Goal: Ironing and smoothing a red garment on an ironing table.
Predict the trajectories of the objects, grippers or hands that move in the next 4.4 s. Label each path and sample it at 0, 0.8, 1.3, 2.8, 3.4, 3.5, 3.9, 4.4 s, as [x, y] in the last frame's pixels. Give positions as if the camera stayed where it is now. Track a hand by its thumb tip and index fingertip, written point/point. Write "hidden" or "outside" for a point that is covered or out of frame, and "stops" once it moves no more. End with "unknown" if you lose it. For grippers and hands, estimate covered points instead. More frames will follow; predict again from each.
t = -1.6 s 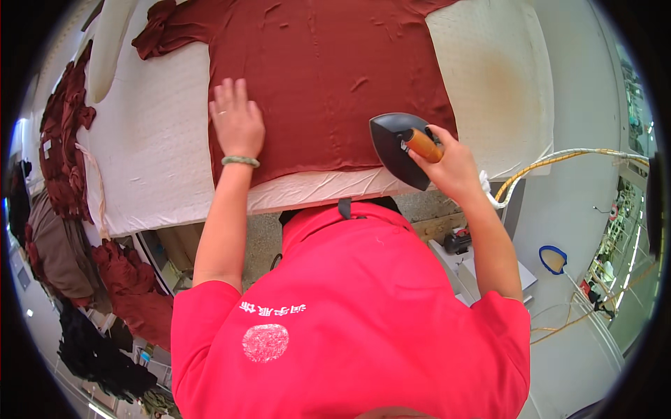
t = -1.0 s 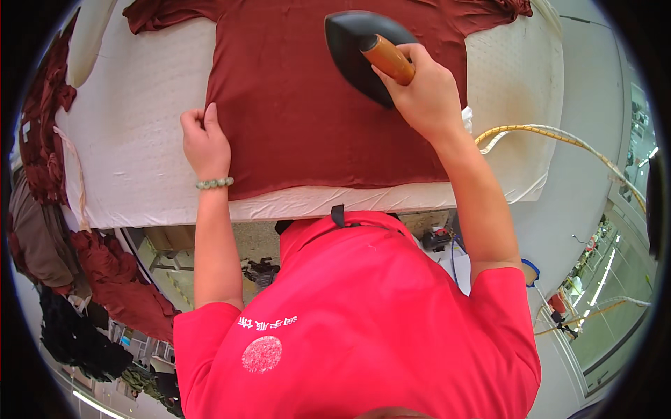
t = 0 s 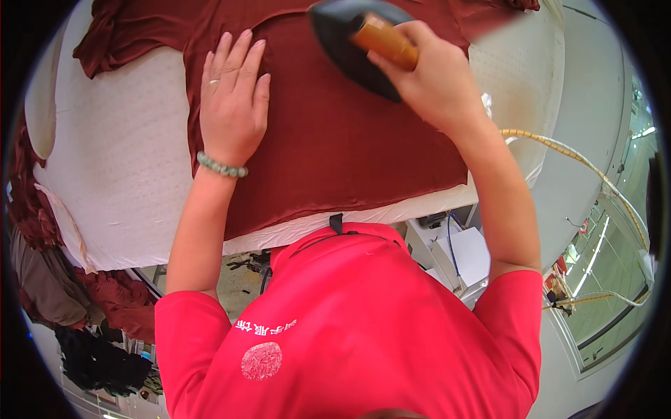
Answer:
black steam iron with wooden handle: [365, 44] [498, 105] [502, 115] [495, 105] [456, 162] [447, 178] [408, 181] [375, 185]
dark red long-sleeved shirt: [325, 115] [343, 120] [338, 81] [341, 98] [337, 107] [342, 111] [342, 111] [333, 108]
left hand: [261, 78]/[264, 45] [346, 213]/[351, 200] [340, 218]/[330, 207] [342, 183]/[333, 192] [341, 184]/[337, 189] [341, 185]/[338, 190] [340, 183]/[335, 188] [338, 192]/[332, 197]
right hand: [379, 63]/[394, 41] [515, 107]/[528, 104] [451, 164]/[448, 167] [515, 117]/[529, 115] [478, 175]/[485, 159] [466, 184]/[473, 169] [427, 194]/[432, 182] [395, 200]/[402, 184]

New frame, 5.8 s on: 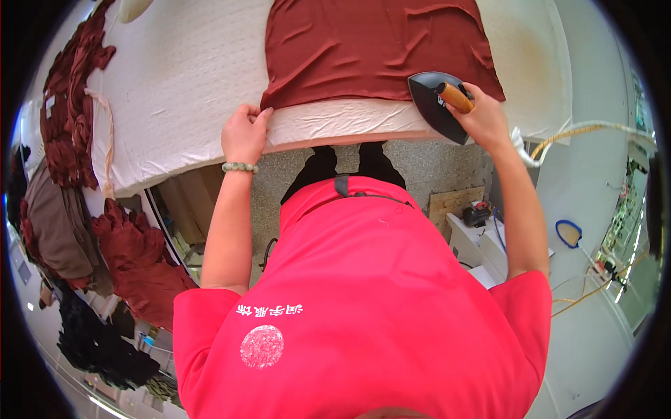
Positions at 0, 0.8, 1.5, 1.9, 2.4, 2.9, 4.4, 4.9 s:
black steam iron with wooden handle: [440, 104] [331, 109] [423, 141] [393, 113] [363, 107] [403, 118] [418, 112] [422, 121]
dark red long-sleeved shirt: [377, 40] [372, 42] [374, 49] [375, 46] [377, 47] [374, 51] [378, 55] [384, 55]
left hand: [270, 109]/[259, 117] [268, 111]/[261, 110] [272, 119]/[272, 123] [293, 100]/[296, 108] [297, 102]/[298, 111] [292, 101]/[292, 113] [295, 103]/[294, 113] [317, 110]/[318, 115]
right hand: [451, 104]/[459, 83] [338, 111]/[351, 99] [427, 139]/[447, 121] [400, 118]/[422, 97] [374, 112]/[385, 99] [416, 119]/[429, 108] [430, 116]/[442, 98] [435, 130]/[442, 112]

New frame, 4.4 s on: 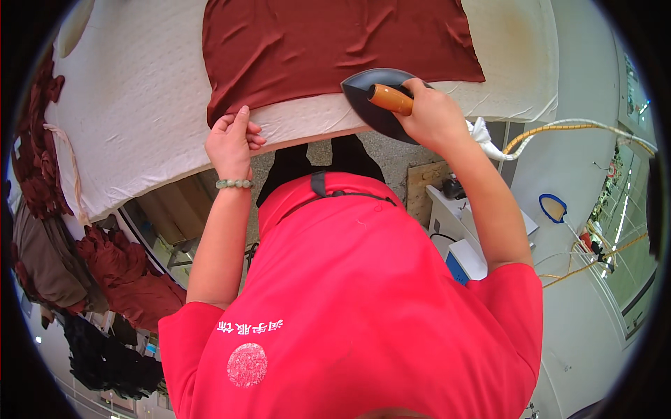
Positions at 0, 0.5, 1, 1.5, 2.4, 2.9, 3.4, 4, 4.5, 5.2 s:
black steam iron with wooden handle: [383, 102] [388, 111] [406, 92] [379, 101] [502, 52] [516, 51] stops
dark red long-sleeved shirt: [335, 40] [342, 40] [344, 37] [344, 35] [345, 14] outside outside outside outside outside
left hand: [245, 107]/[246, 117] [267, 114]/[271, 118] [326, 86]/[325, 97] [321, 91]/[319, 103] [307, 64]/[295, 53] [288, 92]/[292, 85] outside outside outside [446, 62]/[467, 46]
right hand: [397, 106]/[410, 85] [403, 121]/[411, 99] [418, 96]/[430, 76] [400, 105]/[409, 89] [510, 42]/[516, 46] [467, 71]/[466, 72] [465, 84]/[459, 88] [469, 86]/[461, 90] [458, 93]/[455, 100] [460, 96]/[464, 105]

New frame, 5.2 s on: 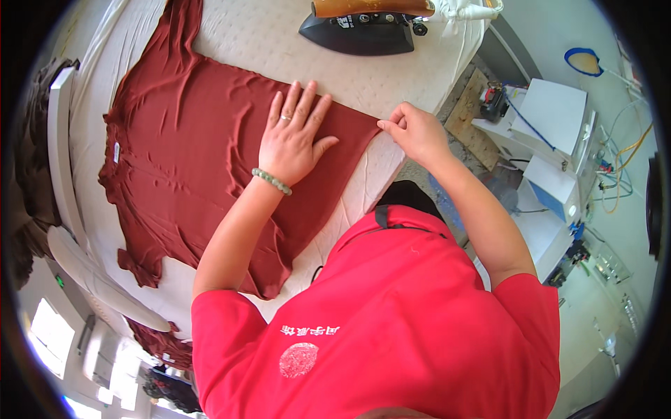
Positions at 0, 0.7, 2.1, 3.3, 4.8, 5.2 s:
black steam iron with wooden handle: [362, 26] [363, 29] [350, 96] [310, 11] [247, 129] outside
dark red long-sleeved shirt: [225, 157] [236, 170] [228, 162] [179, 216] [230, 188] [224, 179]
left hand: [333, 136]/[327, 96] [230, 89]/[234, 64] [222, 41]/[213, 41] [320, 256]/[331, 248] [333, 199]/[353, 205] [343, 187]/[359, 194]
right hand: [385, 125]/[397, 123] [365, 16]/outside [361, 104]/[354, 63] outside [246, 124]/[232, 101] outside

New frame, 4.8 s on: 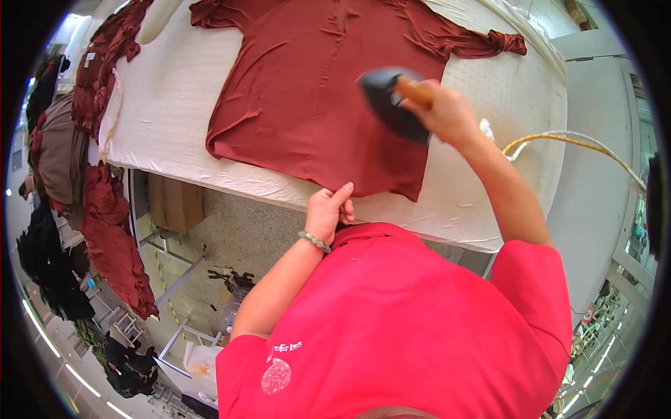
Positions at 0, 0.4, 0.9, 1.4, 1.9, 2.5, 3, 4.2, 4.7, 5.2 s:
black steam iron with wooden handle: [396, 103] [485, 124] [489, 130] stops
dark red long-sleeved shirt: [330, 92] [335, 86] [328, 90] [342, 87] [332, 75] [315, 83] [307, 89] [311, 87] [321, 109] [327, 108]
left hand: [348, 184]/[347, 203] [356, 189]/[353, 206] [214, 144]/[201, 144] [249, 163]/[246, 164] [249, 141]/[259, 138] [264, 30]/[259, 36] [264, 30]/[256, 36] [262, 24]/[259, 24] [255, 38]/[249, 34] [254, 42]/[250, 38]
right hand: [411, 104]/[422, 91] [496, 114]/[507, 109] [410, 181]/[415, 187] [419, 200]/[417, 206] [264, 172]/[260, 171] [265, 181]/[262, 185] [254, 181]/[261, 185] [270, 167]/[268, 170] [258, 180]/[255, 186] [259, 181]/[256, 191]

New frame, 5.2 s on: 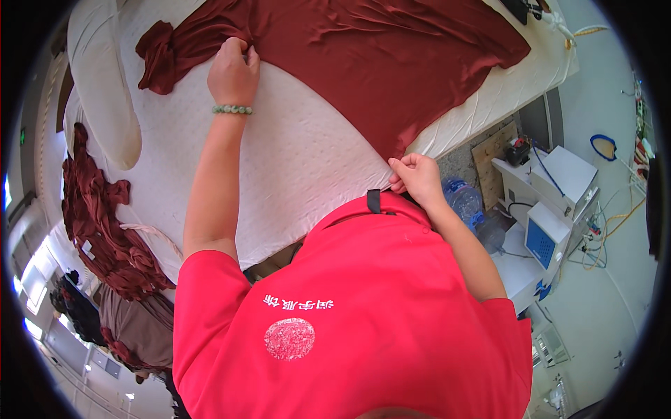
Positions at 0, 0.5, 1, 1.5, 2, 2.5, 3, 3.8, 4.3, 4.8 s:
black steam iron with wooden handle: [519, 6] [519, 6] [519, 6] [519, 6] [519, 6] [519, 6] [519, 6] [519, 6] outside [378, 115]
dark red long-sleeved shirt: [377, 52] [385, 34] [385, 34] [385, 34] [394, 26] [389, 27] [392, 25] [385, 25] stops
left hand: [253, 48]/[245, 48] [301, 76]/[274, 55] [320, 101]/[263, 56] [345, 120]/[319, 76] [380, 161]/[371, 169] [381, 158]/[376, 166] [381, 161]/[379, 166] [379, 167]/[377, 177] stops
right hand: [391, 159]/[393, 169] [386, 115]/[389, 96] [342, 73]/[321, 51] [420, 141]/[403, 127] [369, 113]/[345, 100] unknown

